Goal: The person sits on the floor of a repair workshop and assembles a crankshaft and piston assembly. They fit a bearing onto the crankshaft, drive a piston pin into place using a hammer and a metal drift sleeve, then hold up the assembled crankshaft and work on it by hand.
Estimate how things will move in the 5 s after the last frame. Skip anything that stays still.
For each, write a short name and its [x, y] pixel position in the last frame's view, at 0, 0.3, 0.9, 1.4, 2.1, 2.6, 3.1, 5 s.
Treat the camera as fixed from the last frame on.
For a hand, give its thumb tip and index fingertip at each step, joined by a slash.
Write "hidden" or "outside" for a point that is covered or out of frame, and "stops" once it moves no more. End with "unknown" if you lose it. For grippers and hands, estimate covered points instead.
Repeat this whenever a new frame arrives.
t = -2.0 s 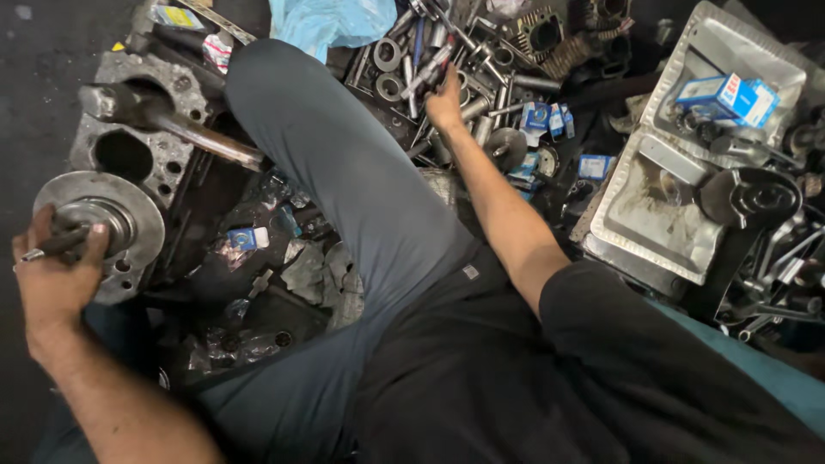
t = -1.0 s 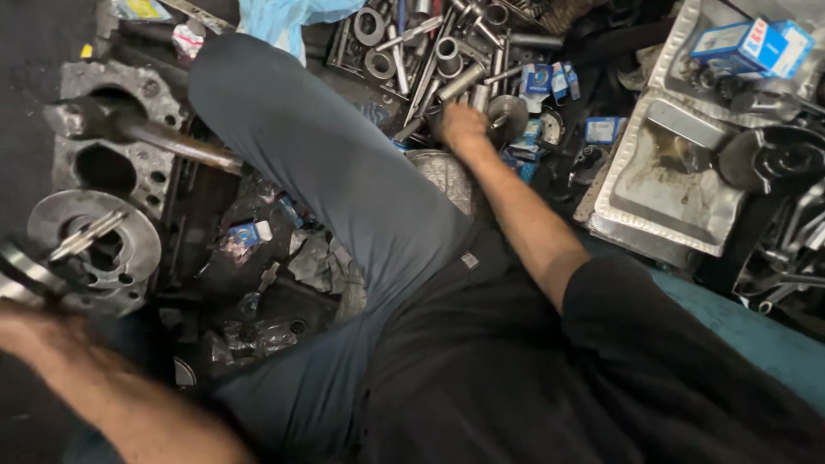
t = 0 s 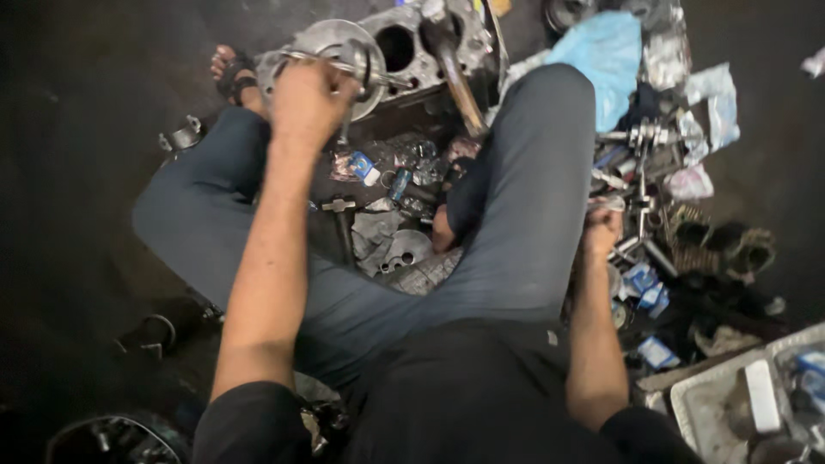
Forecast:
steel crankshaft with connecting rod: [351, 72] [359, 59] [363, 45] [369, 43] [370, 40] [375, 55] [367, 49] hidden
cylindrical metal drift sleeve: [606, 205] [638, 123] [360, 2] hidden hidden [385, 5] outside hidden
left hand: [358, 88]/[330, 76] [380, 91]/[339, 27] [393, 65]/[349, 22] [407, 65]/[366, 16] [400, 47]/[365, 13] [388, 27]/[373, 12] [349, 2]/outside [352, 1]/outside
right hand: [601, 197]/[602, 189] [661, 112]/[652, 90] [347, 26]/outside [371, 39]/[336, 18] [372, 38]/[346, 7] [392, 34]/outside [375, 59]/[387, 32] [328, 6]/outside

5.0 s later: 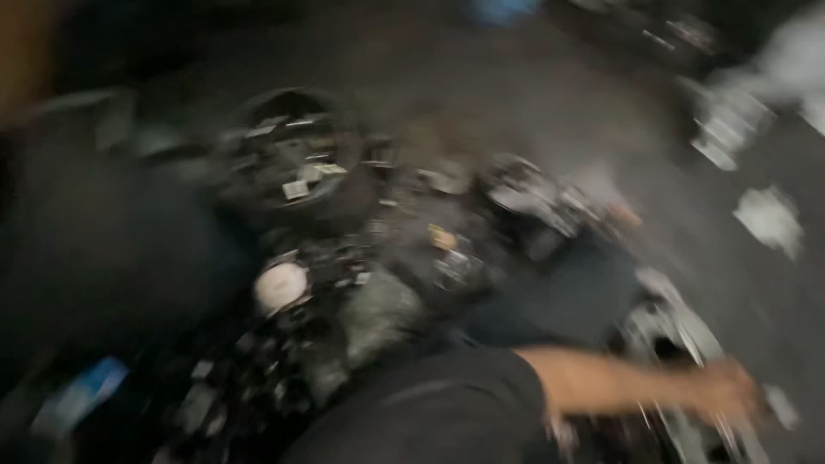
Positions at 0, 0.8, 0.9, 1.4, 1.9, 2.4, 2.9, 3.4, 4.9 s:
steel crankshaft with connecting rod: hidden [697, 390] [696, 388] [704, 398] [694, 393] [767, 435] [699, 412] [723, 425] [709, 408]
hammer with wooden handle: hidden [818, 463] outside outside outside stops
cylindrical metal drift sleeve: hidden [730, 400] [728, 385] [730, 398] [725, 348] [750, 377] [696, 367] [741, 395] [725, 396]
left hand: [761, 398]/[763, 379] [744, 407]/[736, 403] [742, 402]/[735, 407] [755, 413]/[741, 419] [732, 366]/[703, 345] [746, 393]/[730, 371] [697, 384]/[673, 367] [783, 420]/[778, 429] [743, 417]/[756, 435]
right hand: [806, 425]/outside outside outside outside [702, 432]/[714, 424] outside [705, 439]/[722, 433] [721, 443]/[726, 433] [710, 434]/[718, 429]

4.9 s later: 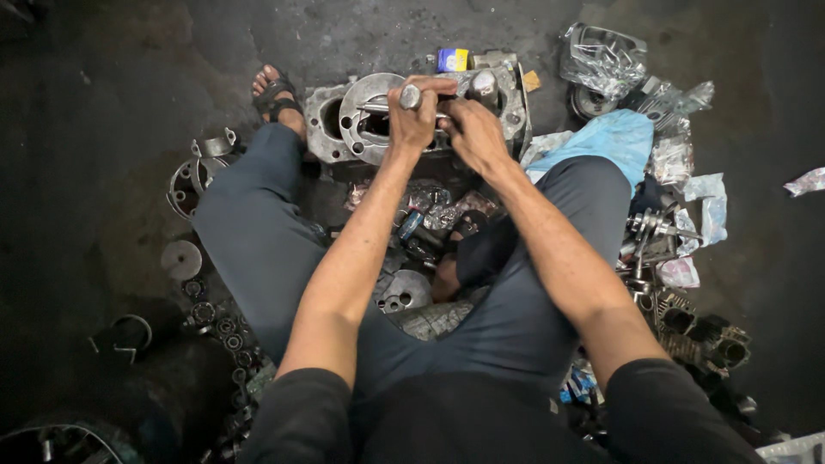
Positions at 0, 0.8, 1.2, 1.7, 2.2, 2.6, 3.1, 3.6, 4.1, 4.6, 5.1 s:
steel crankshaft with connecting rod: [420, 115] [411, 114] [412, 114] [414, 109] [409, 115] [416, 117] [420, 119] [427, 127] [432, 128] [456, 106] [424, 153]
hammer with wooden handle: [485, 94] [486, 107] [486, 110] [741, 56] [446, 90] [502, 79] [493, 124] stops
cylindrical metal drift sleeve: [410, 98] [418, 99] [418, 94] [425, 91] [424, 95] [421, 95] [401, 83] [405, 221] hidden hidden hidden
left hand: [428, 92]/[448, 84] [430, 91]/[442, 90] [427, 88]/[439, 87] [434, 84]/[443, 88] [434, 92]/[438, 92] [433, 94]/[443, 95] [430, 76]/[437, 71] [410, 241]/[401, 228] [500, 292]/[488, 281] [412, 162]/[410, 144] [397, 132]/[425, 111]
right hand: [444, 123]/[442, 112] [474, 132]/[511, 108] [478, 148]/[497, 131] [683, 82]/[687, 48] [456, 148]/[466, 111] [489, 111]/[496, 116] [440, 137]/[440, 109] [440, 125]/[440, 146] [451, 137]/[442, 162] [472, 128]/[473, 113] [463, 158]/[451, 141]

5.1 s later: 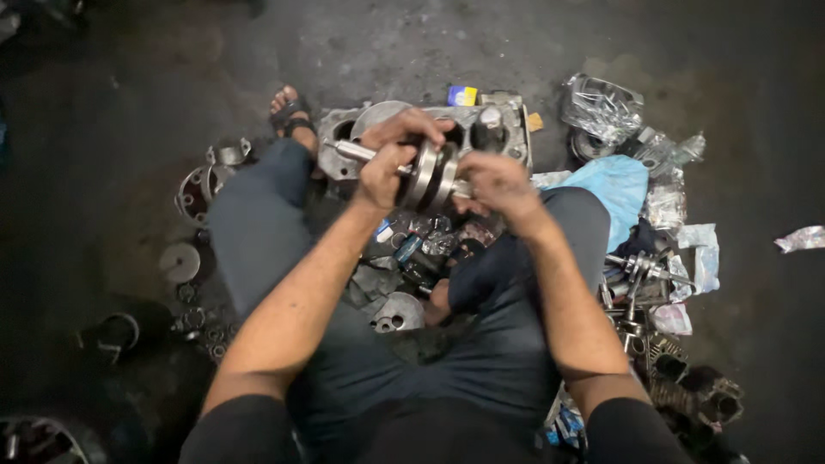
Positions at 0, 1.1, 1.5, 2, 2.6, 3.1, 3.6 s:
steel crankshaft with connecting rod: [428, 177] [430, 136] [442, 148] [448, 174] [445, 155] [430, 151] [423, 148]
left hand: [404, 155]/[432, 138] [405, 117]/[415, 92] [416, 127]/[428, 106] [432, 138]/[442, 131] [423, 129]/[419, 122] [407, 125]/[406, 115] [399, 123]/[399, 112]
right hand: [464, 185]/[454, 168] [489, 256]/[490, 245] [467, 192]/[481, 173] [465, 137]/[464, 133] [431, 215]/[424, 198] [432, 186]/[428, 173] [438, 210]/[438, 191]

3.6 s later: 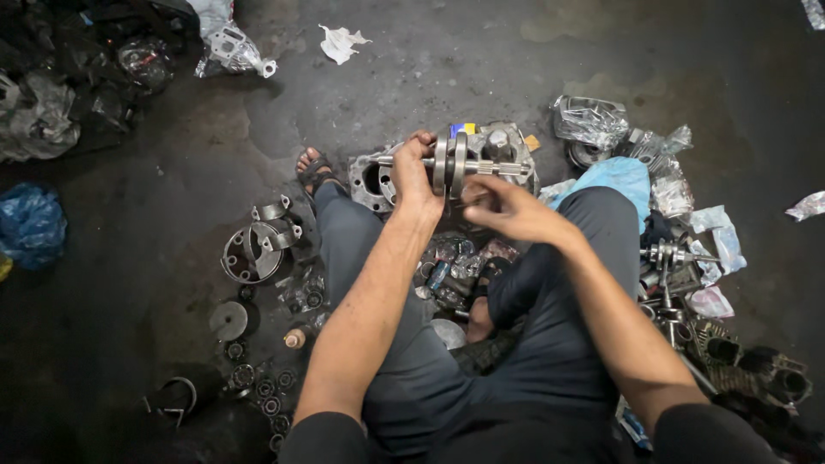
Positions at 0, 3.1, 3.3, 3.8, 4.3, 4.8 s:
steel crankshaft with connecting rod: [450, 165] [409, 174] stops
blue cardboard bearing box: hidden outside outside outside [451, 178] [452, 167]
right hand: [473, 213]/[469, 199] outside outside [804, 396]/outside [505, 128]/[499, 115] [468, 167]/[460, 155]

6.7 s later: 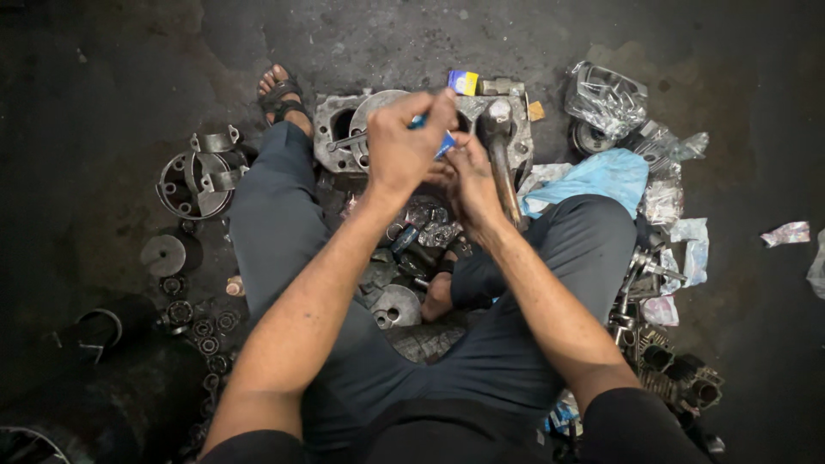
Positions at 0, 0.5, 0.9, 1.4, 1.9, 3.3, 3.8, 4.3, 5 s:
blue cardboard bearing box: [438, 138] [437, 149] [388, 209] [389, 230] stops
ball bearing in blue-printed plastic wrap: hidden hidden [435, 182] [416, 183] [434, 168] [392, 110] [409, 133] [429, 160] [448, 159]
ball bearing in blue-printed plastic wrap: hidden hidden hidden [406, 174] [319, 117] stops
left hand: [450, 98]/[448, 118] [469, 135]/[460, 144] [428, 171]/[425, 165] [416, 204]/[426, 156] [329, 126]/[307, 101] [385, 113]/[390, 109] [385, 116]/[387, 101] [409, 160]/[414, 147] [441, 169]/[416, 156]
right hand: [450, 147]/[441, 140] [470, 144]/[427, 153] [438, 162]/[422, 159] [426, 157]/[405, 150] [429, 172]/[429, 151] [419, 135]/[394, 64] [361, 57]/[370, 47] [429, 187]/[429, 136] [450, 160]/[458, 128]

